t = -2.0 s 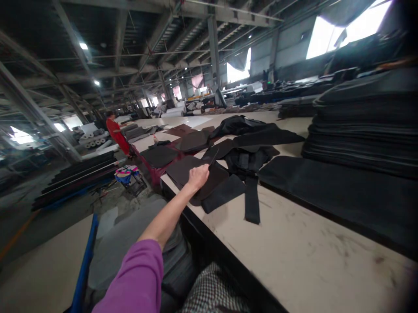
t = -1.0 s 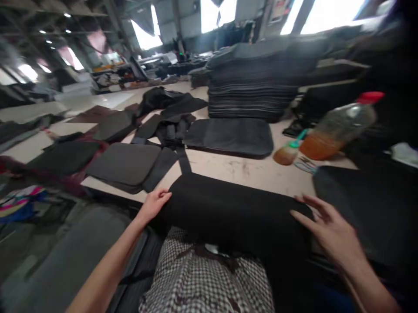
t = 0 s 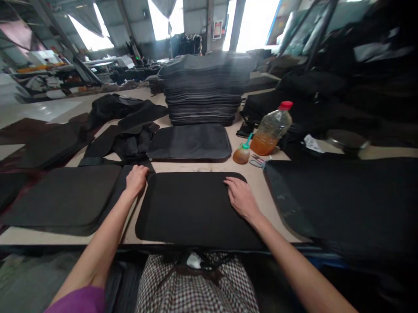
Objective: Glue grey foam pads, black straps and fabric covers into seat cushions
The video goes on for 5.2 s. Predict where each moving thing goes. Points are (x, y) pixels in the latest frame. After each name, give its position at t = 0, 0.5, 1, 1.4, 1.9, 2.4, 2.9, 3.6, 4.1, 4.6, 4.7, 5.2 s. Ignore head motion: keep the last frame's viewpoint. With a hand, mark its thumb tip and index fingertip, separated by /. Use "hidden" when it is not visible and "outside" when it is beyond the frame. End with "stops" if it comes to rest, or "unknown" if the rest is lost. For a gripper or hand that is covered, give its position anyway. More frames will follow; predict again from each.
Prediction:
small glue bottle with green nozzle: (242, 155) (242, 155) (242, 157) (210, 183) (169, 203) (156, 206) (154, 206) (166, 172) (235, 165) (269, 173) (276, 179) (300, 226)
left hand: (147, 173)/(150, 172) (111, 149)/(107, 140) (195, 232)/(197, 205) (190, 228)/(189, 202) (193, 228)/(189, 205) (192, 226)/(186, 203) (191, 226)/(182, 201) (189, 225)/(186, 202) (192, 224)/(189, 202) stops
right hand: (231, 189)/(223, 182) (243, 164)/(250, 154) (237, 157)/(239, 151) (206, 186)/(209, 176) (160, 213)/(163, 198) (143, 220)/(149, 196) (143, 218)/(144, 198) (155, 179)/(162, 165) (225, 170)/(234, 157) (260, 177)/(270, 164) (268, 182)/(275, 171) (297, 230)/(298, 213)

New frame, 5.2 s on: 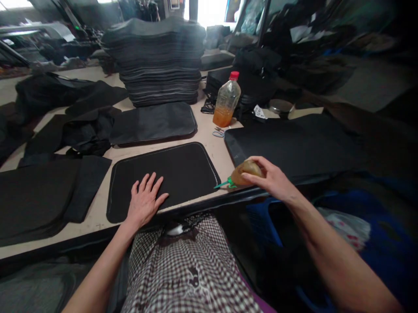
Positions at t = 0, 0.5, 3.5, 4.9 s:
small glue bottle with green nozzle: (247, 173) (202, 184) hidden hidden
grey foam pad: (39, 291) (39, 291) outside hidden
left hand: (166, 194)/(163, 178) (139, 185)/(146, 173) outside unknown
right hand: (243, 174)/(245, 163) (191, 192)/(195, 177) (104, 269)/(95, 277) outside

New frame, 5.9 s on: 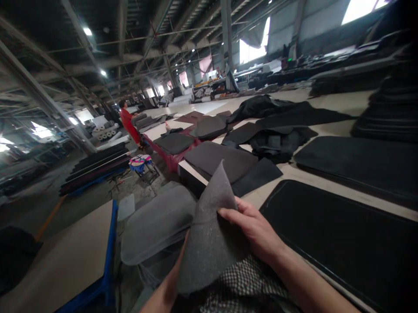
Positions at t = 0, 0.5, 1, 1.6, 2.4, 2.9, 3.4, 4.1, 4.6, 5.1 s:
grey foam pad: (209, 235) (263, 222) (354, 245) (411, 262) (409, 262) (411, 263) (403, 261) (417, 271) (411, 266) (408, 260)
right hand: (220, 210)/(212, 203) (315, 221)/(305, 201) outside outside outside outside outside outside outside outside

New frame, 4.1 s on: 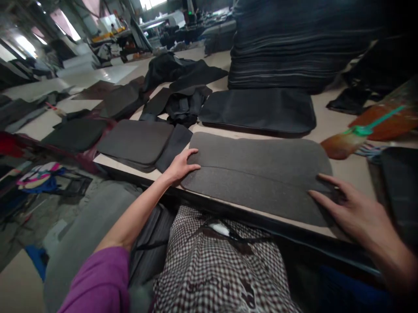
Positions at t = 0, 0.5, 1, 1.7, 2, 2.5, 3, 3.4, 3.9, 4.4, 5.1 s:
left hand: (199, 167)/(198, 151) (200, 168)/(200, 154) (196, 165)/(196, 152) (245, 199)/(249, 175) (242, 193)/(246, 171) (245, 167)/(244, 148) (216, 153)/(213, 139) stops
right hand: (310, 191)/(318, 176) (311, 191)/(317, 176) (316, 193)/(305, 177) (320, 204)/(295, 184) (322, 200)/(300, 187) (258, 162)/(259, 148) (252, 161)/(261, 145) (271, 161)/(281, 146) (291, 203)/(286, 182) (287, 196)/(283, 185) (318, 226)/(309, 212)

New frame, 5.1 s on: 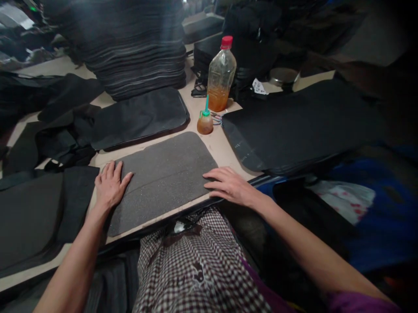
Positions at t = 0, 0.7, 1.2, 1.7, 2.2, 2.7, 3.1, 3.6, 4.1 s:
small glue bottle with green nozzle: (205, 124) (205, 124) (203, 122) (184, 146) (147, 163) (116, 190) (114, 194) (112, 185) hidden
left hand: (129, 174)/(121, 163) (129, 175)/(121, 163) (130, 175)/(121, 164) (120, 172)/(117, 164) (150, 199)/(143, 182) (153, 197)/(145, 180) (155, 196)/(144, 180) (154, 197)/(144, 181) (151, 197)/(141, 178)
right hand: (211, 195)/(205, 187) (215, 172)/(212, 174) (198, 127)/(207, 114) (177, 158)/(176, 137) (128, 155)/(135, 160) (97, 208)/(104, 185) (101, 211)/(96, 190) (97, 200)/(96, 183) unknown

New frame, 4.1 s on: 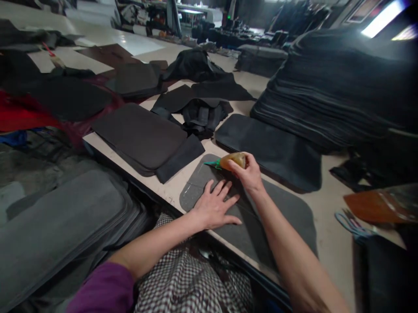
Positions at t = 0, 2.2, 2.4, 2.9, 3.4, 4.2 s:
small glue bottle with green nozzle: hidden outside outside outside (270, 248) (244, 236)
left hand: (243, 223)/(240, 195) (233, 200)/(233, 180) (233, 200)/(233, 180) (232, 198)/(232, 180) (205, 190)/(202, 186) (195, 198)/(191, 191)

